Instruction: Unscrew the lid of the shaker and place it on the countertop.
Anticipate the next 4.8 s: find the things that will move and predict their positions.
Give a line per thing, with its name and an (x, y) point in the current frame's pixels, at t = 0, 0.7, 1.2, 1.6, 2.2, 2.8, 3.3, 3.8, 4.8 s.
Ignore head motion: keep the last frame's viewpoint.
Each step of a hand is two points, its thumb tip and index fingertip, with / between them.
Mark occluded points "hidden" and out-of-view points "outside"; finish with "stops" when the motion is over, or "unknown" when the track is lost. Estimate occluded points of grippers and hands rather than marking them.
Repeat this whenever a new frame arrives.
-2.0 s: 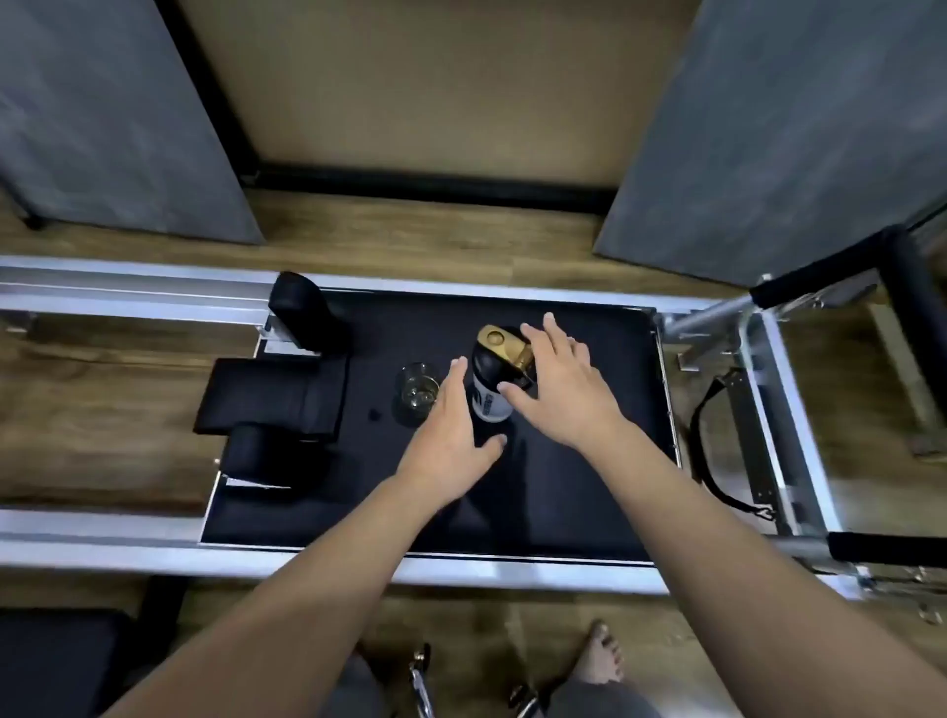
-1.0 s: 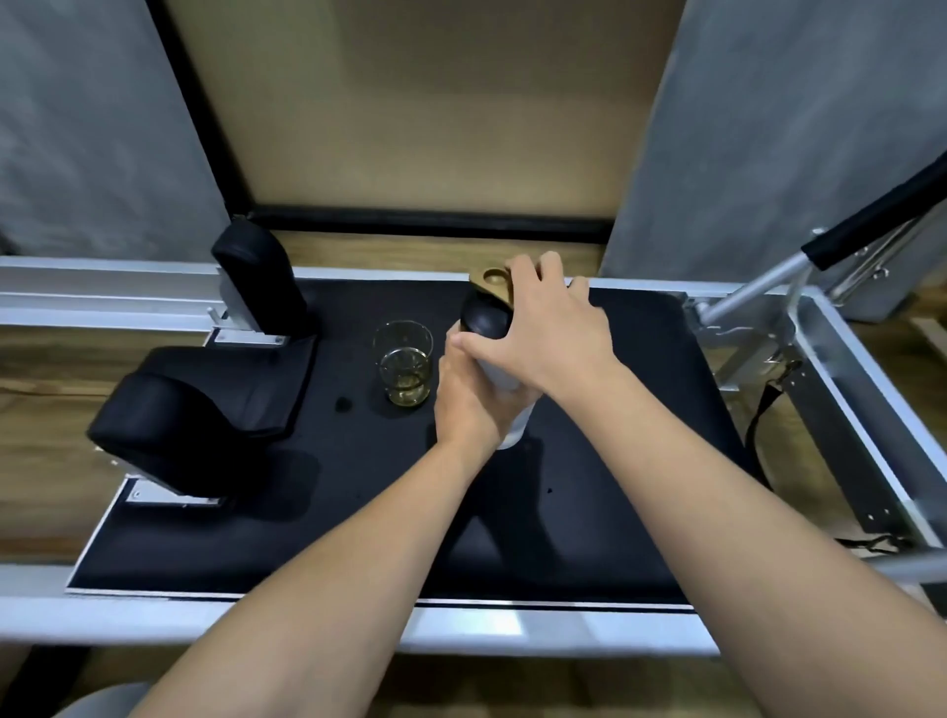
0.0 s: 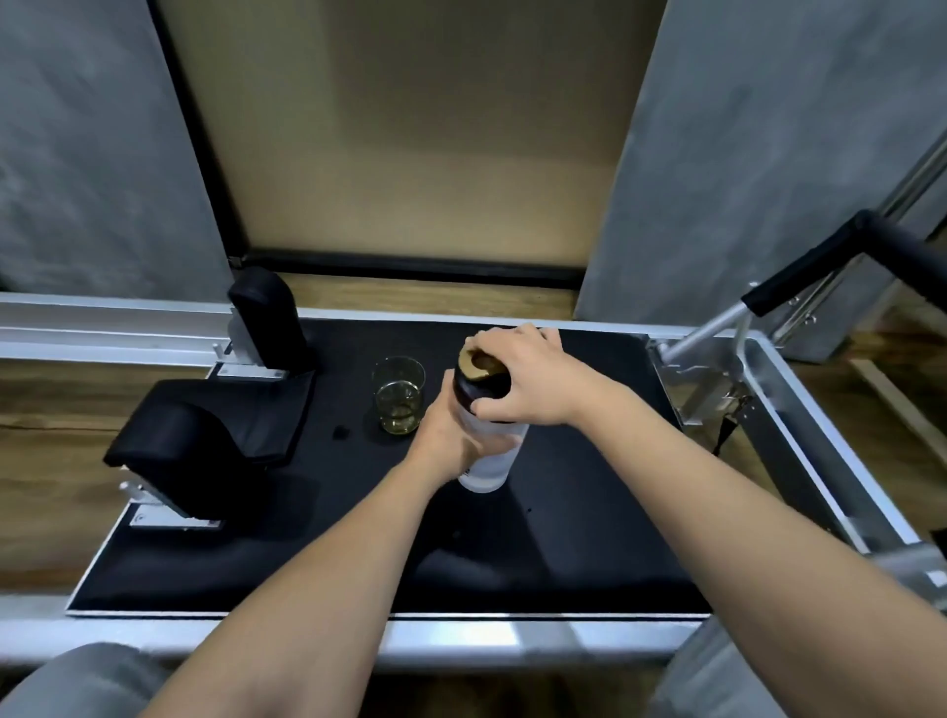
translucent shaker bottle: (490, 441) (491, 442) (491, 441) (493, 443) (488, 445) (485, 445) (485, 445) (485, 453) (487, 417)
black shaker lid with gold cap: (493, 376) (493, 386) (492, 377) (496, 389) (491, 390) (485, 394) (482, 385) (484, 389) (557, 459)
left hand: (521, 433)/(487, 380) (512, 425)/(486, 379) (514, 448)/(474, 394) (512, 455)/(474, 397) (502, 424)/(486, 398) (512, 457)/(478, 389) (508, 456)/(481, 390) (513, 455)/(478, 386) (507, 452)/(467, 393)
right hand: (470, 411)/(466, 370) (435, 365)/(442, 371) (456, 316)/(472, 325) (463, 333)/(457, 357) (455, 380)/(497, 346) (437, 368)/(452, 343) (432, 401)/(477, 342) (442, 419)/(479, 352) (582, 434)/(584, 436)

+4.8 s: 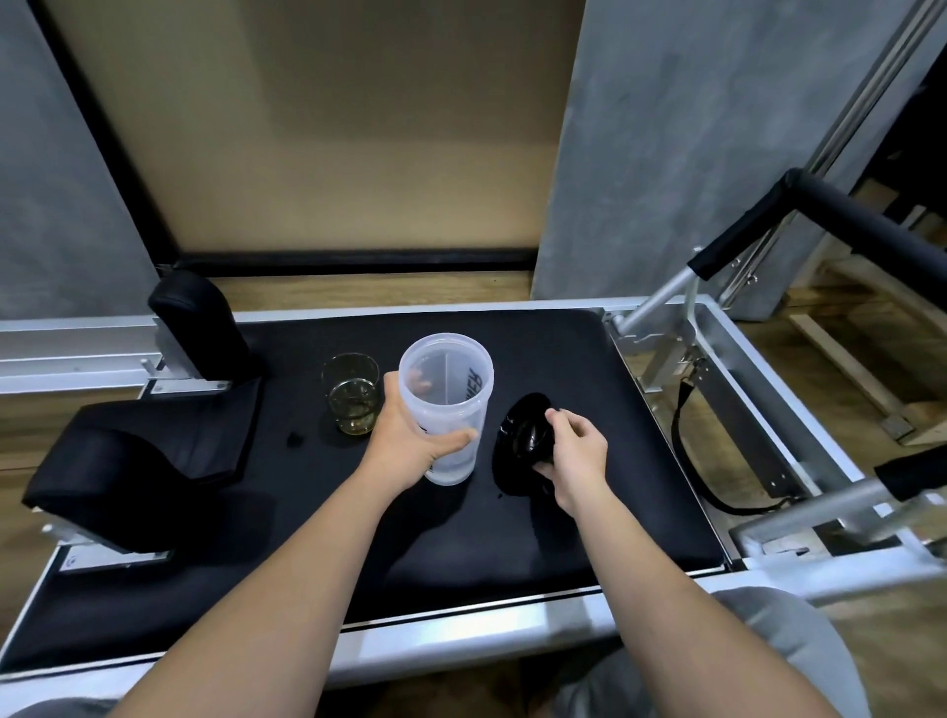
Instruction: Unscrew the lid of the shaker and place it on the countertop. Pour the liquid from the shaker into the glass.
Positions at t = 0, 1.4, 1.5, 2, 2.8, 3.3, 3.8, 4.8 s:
translucent shaker bottle: (447, 407) (449, 405) (445, 406) (437, 396) (423, 392) (417, 392) (412, 390) (408, 389)
left hand: (470, 441)/(424, 385) (473, 440)/(424, 381) (472, 438)/(423, 379) (457, 389)/(408, 354) (403, 390)/(396, 383) (390, 387)/(392, 388) (383, 384)/(393, 387) (375, 383)/(394, 389)
right hand: (546, 413)/(548, 415) (441, 467)/(465, 388) (431, 466)/(452, 391) (415, 453)/(451, 380) (405, 435)/(446, 364) (403, 435)/(441, 368) (403, 432)/(440, 367) (397, 429)/(434, 361)

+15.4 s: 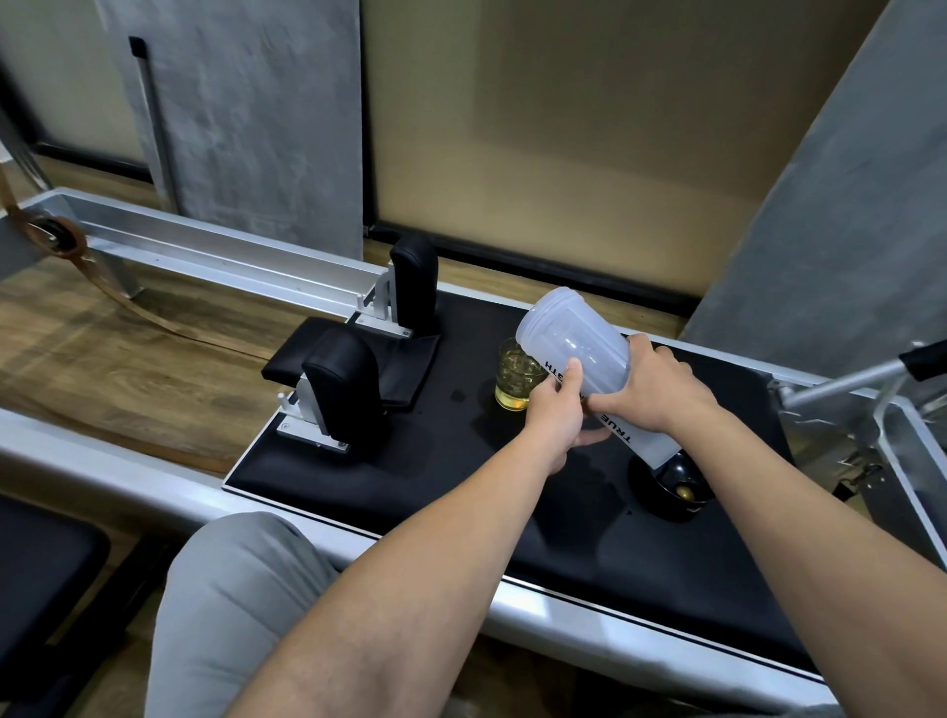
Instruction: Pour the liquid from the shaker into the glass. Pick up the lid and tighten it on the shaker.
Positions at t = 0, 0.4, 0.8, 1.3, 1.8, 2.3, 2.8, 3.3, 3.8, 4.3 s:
translucent shaker bottle: (599, 376) (597, 377) (591, 393) (613, 362) (622, 414) (620, 425) (621, 425) (633, 425) (619, 428) (617, 436)
black shaker lid with gold cap: (672, 483) (672, 483) (672, 483) (672, 483) (672, 483) (688, 465) (730, 456) (759, 324) (725, 329) (694, 369)
left hand: (569, 361)/(584, 377) (567, 362)/(579, 376) (573, 378)/(570, 379) (646, 356)/(583, 340) (646, 443)/(598, 386) (638, 462)/(598, 398) (637, 462)/(597, 397) (676, 443)/(616, 365) (658, 434)/(610, 371) (608, 366)/(637, 389)
right hand: (584, 408)/(628, 365) (582, 409)/(625, 367) (573, 425)/(618, 386) (581, 404)/(638, 350) (646, 492)/(704, 421) (638, 479)/(687, 435) (661, 452)/(700, 419) (681, 298)/(738, 288) (631, 331)/(704, 309) (621, 397)/(681, 364)

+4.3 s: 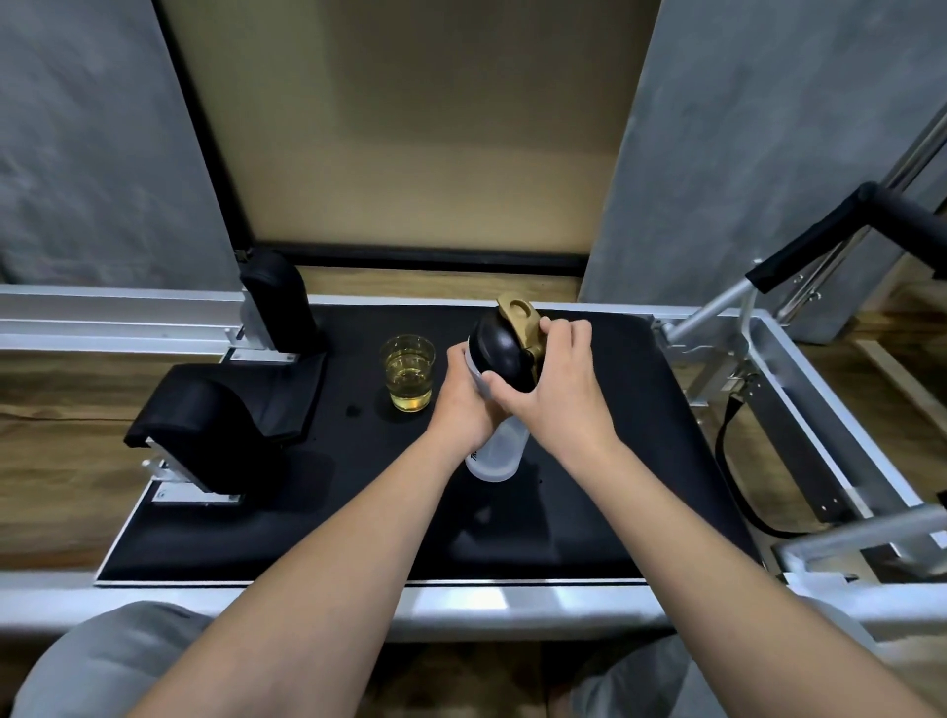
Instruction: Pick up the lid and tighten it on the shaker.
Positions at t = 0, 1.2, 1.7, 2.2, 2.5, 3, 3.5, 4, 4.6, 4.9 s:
black shaker lid with gold cap: (507, 342) (501, 354) (498, 360) (495, 363) (501, 361) (497, 363) (488, 366) (505, 364) (493, 366) (495, 364)
left hand: (477, 348)/(506, 364) (478, 345)/(500, 368) (534, 414)/(478, 354) (533, 416)/(485, 363) (531, 417)/(486, 360) (511, 383)/(486, 361) (530, 412)/(485, 357) (529, 416)/(476, 366) (524, 426)/(479, 370) (512, 399)/(477, 365)
right hand: (485, 377)/(537, 331) (449, 352)/(504, 329) (463, 382)/(470, 300) (462, 395)/(506, 316) (457, 371)/(473, 284) (443, 369)/(497, 331) (467, 394)/(464, 315) (456, 318)/(507, 275) (464, 361)/(537, 298) (459, 393)/(503, 336)

